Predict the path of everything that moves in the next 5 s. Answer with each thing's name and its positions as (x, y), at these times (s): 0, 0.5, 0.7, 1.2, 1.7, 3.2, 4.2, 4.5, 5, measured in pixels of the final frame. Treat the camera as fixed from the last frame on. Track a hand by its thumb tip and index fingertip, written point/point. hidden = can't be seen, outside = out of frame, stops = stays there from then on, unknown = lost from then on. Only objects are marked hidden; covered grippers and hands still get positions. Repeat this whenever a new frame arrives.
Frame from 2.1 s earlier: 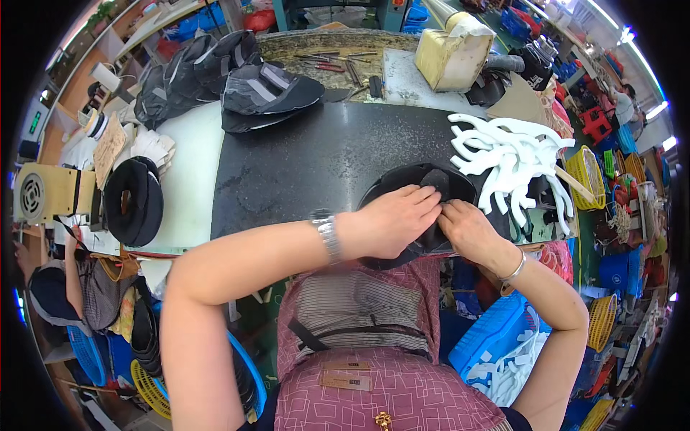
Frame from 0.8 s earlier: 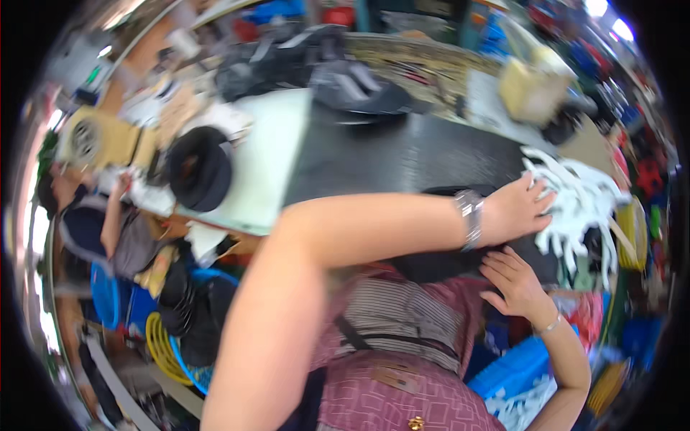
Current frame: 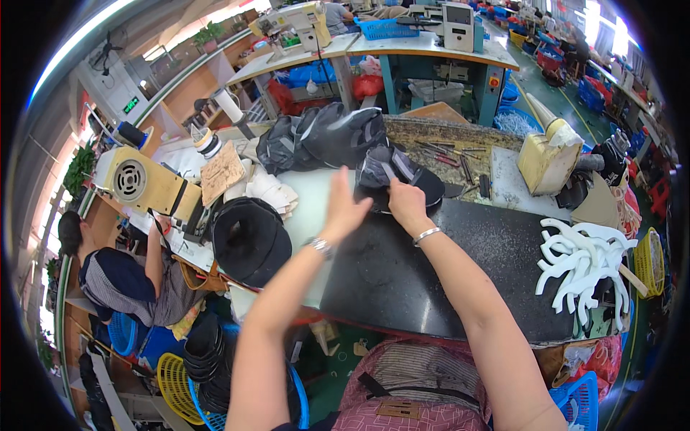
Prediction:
black shoe upper with grey lining: (399, 175) (497, 194) (481, 246) (453, 276) (454, 266) (445, 276) (462, 283) (465, 281) (474, 274)
curved white foam strip: hidden hidden hidden hidden (557, 229) (476, 349) (465, 345) (455, 336) (449, 313)
left hand: (356, 198)/(337, 170) (357, 178)/(353, 162) (386, 191)/(372, 155) (453, 334)/(467, 315) (541, 298)/(554, 271) (437, 340)/(448, 336) (452, 315)/(456, 310) (465, 320)/(457, 312) (475, 293)/(459, 297)
right hand: (390, 191)/(394, 182) (532, 208)/(529, 195) (522, 277)/(508, 261) (562, 263)/(562, 248) (572, 243)/(573, 241) (490, 346)/(491, 337) (497, 342)/(501, 337) (490, 343)/(490, 335) (475, 321)/(477, 313)

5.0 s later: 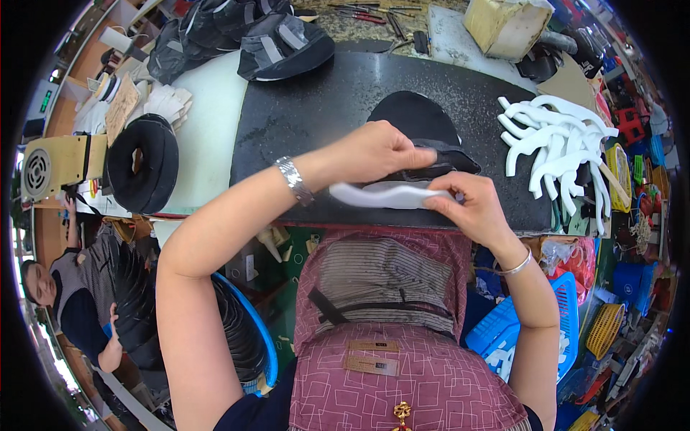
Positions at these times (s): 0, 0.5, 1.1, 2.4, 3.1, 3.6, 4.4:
black shoe upper with grey lining: (420, 145) (414, 150) (411, 150) (384, 144) (402, 148) (395, 155) (406, 155)
curved white foam strip: (390, 195) (397, 190) (425, 188) (418, 188) (458, 145) (401, 215) (413, 205)
left hand: (423, 165)/(402, 173) (420, 142)/(406, 177) (412, 190)/(415, 174) (403, 206)/(392, 199) (397, 201)/(398, 152) (370, 246)/(378, 231) (401, 212)/(404, 187)
right hand: (428, 204)/(431, 194) (430, 196)/(437, 193) (451, 205)/(461, 197) (430, 185)/(433, 171) (417, 236)/(409, 199) (414, 226)/(411, 199) (416, 217)/(422, 208)

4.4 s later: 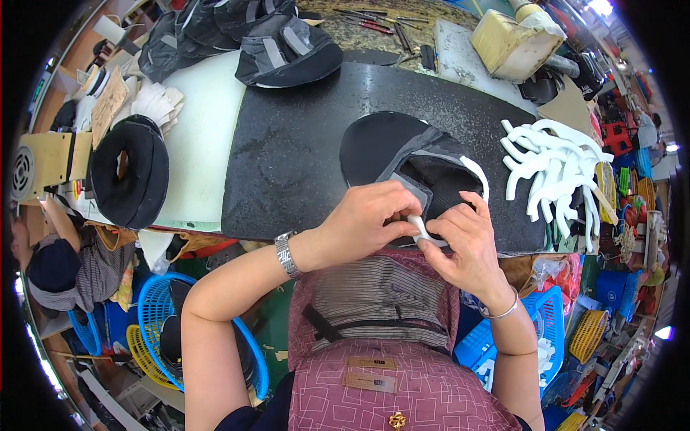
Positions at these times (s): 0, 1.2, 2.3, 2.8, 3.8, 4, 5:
black shoe upper with grey lining: (408, 172) (434, 217) (519, 247) (501, 262) (427, 168) (423, 161) (448, 245)
left hand: (408, 236)/(414, 212) (393, 144)/(412, 160) (467, 286)/(502, 229) (469, 358)/(508, 248) (457, 235)/(468, 195) (449, 221)/(458, 184) (379, 324)/(478, 292)
right hand: (424, 242)/(430, 233) (531, 171)/(528, 160) (548, 153)/(550, 150) (509, 137)/(521, 138) (492, 230)/(512, 174) (487, 218)/(495, 171) (460, 325)/(429, 310)

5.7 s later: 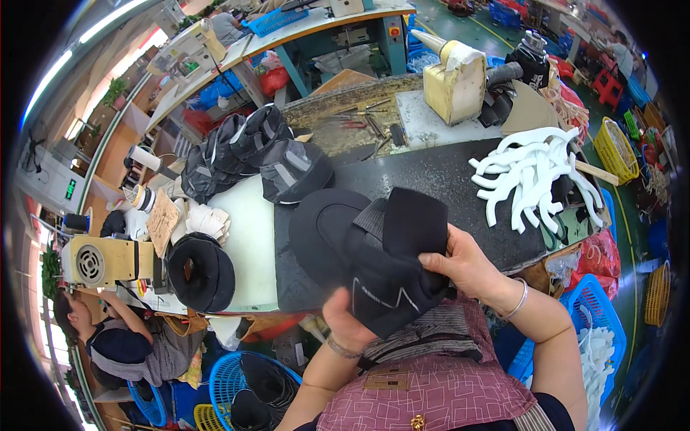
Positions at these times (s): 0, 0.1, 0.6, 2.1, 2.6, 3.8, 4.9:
black shoe upper with grey lining: (377, 259) (383, 245) (386, 251) (321, 258) (326, 238) (389, 255) (428, 237)
left hand: (332, 286)/(384, 248) (331, 282)/(377, 238) (396, 281)/(389, 250) (358, 262)/(350, 237) (337, 265)/(332, 236) (358, 241)/(363, 217) (391, 248)/(389, 229)
right hand: (419, 257)/(413, 227) (422, 244)/(418, 218) (413, 259)/(412, 238) (377, 262)/(380, 241) (390, 255)/(389, 243) (439, 242)/(414, 229) (461, 243)/(423, 236)

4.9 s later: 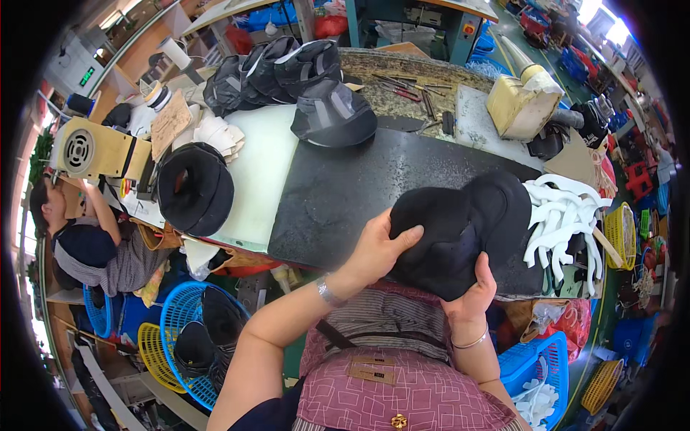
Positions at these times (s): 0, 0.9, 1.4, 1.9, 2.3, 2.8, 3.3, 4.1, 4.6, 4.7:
black shoe upper with grey lining: (458, 232) (452, 236) (456, 252) (453, 248) (444, 259) (456, 249) (460, 248) (469, 260) (432, 215) (433, 192)
left hand: (420, 228)/(422, 207) (417, 245)/(419, 222) (417, 284)/(414, 269) (430, 264)/(428, 242) (433, 255)/(430, 250) (432, 263)/(418, 257) (433, 257)/(425, 256) (427, 249)/(427, 238) (375, 171)/(374, 169) (397, 210)/(392, 190)
right hand: (486, 251)/(450, 228) (466, 252)/(461, 228) (460, 267)/(457, 244) (456, 267)/(457, 242) (446, 264)/(448, 239) (436, 277)/(437, 250) (432, 277)/(435, 249) (422, 292)/(429, 260) (455, 252)/(453, 235) (453, 250)/(452, 236)

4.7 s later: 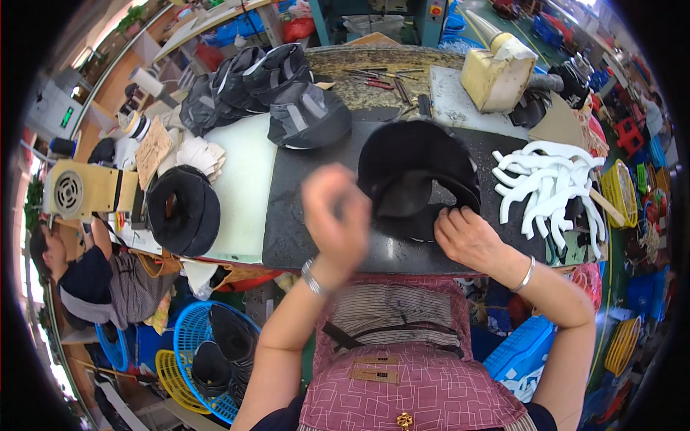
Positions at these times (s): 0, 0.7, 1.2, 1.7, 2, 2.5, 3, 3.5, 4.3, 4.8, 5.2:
black shoe upper with grey lining: (418, 181) (449, 204) (448, 200) (447, 197) (439, 200) (451, 213) (450, 209) (459, 215) (455, 230) (460, 230) (462, 232)
left hand: (379, 207)/(371, 187) (418, 242)/(418, 223) (424, 234)/(424, 220) (416, 226)/(424, 212) (399, 243)/(406, 236) (423, 252)/(433, 235) (433, 265)/(432, 220) (442, 253)/(451, 219) (403, 255)/(408, 249) (464, 228)/(464, 218) (443, 250)/(455, 240)
right hand: (448, 238)/(445, 223) (445, 224)/(444, 220) (446, 231)/(440, 219) (444, 233)/(434, 228) (447, 245)/(434, 234) (471, 239)/(469, 230) (470, 243)/(458, 230) (466, 247)/(460, 233) (490, 233)/(483, 222) (491, 233)/(482, 219) (495, 248)/(485, 249)

